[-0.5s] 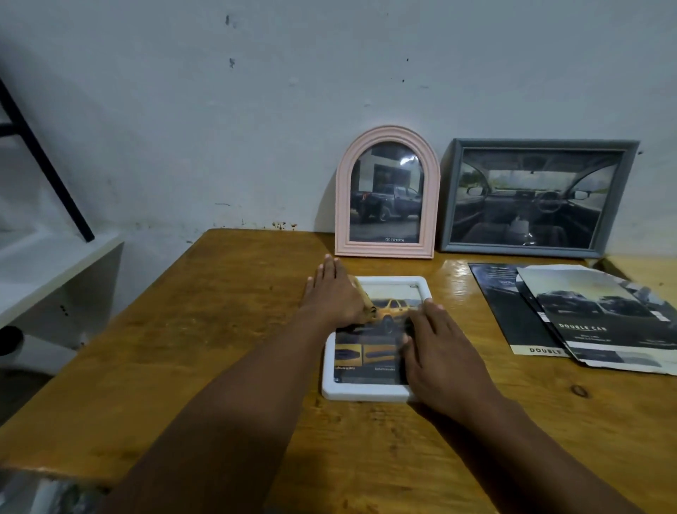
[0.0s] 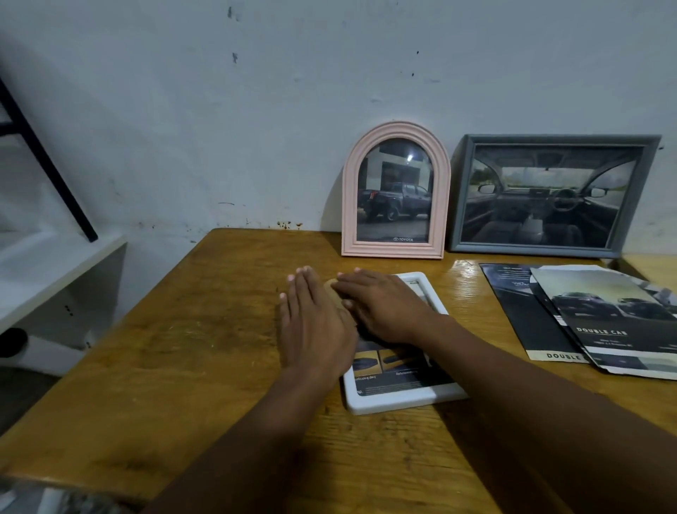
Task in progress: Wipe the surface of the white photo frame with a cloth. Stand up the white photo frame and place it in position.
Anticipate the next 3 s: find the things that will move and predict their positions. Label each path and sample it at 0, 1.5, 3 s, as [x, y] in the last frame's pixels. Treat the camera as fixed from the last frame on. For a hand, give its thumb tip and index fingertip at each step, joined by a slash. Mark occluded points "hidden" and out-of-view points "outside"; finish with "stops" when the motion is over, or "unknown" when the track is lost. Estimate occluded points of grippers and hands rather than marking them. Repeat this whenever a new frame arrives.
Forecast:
white photo frame with yellow truck picture: [394, 341] [381, 332] [282, 192]
small tan cloth: [337, 296] [528, 329] hidden
left hand: [338, 304]/[303, 264] [360, 304]/[345, 273] [284, 216]/[254, 186]
right hand: [347, 300]/[334, 282] [411, 317]/[422, 292] [302, 235]/[306, 205]

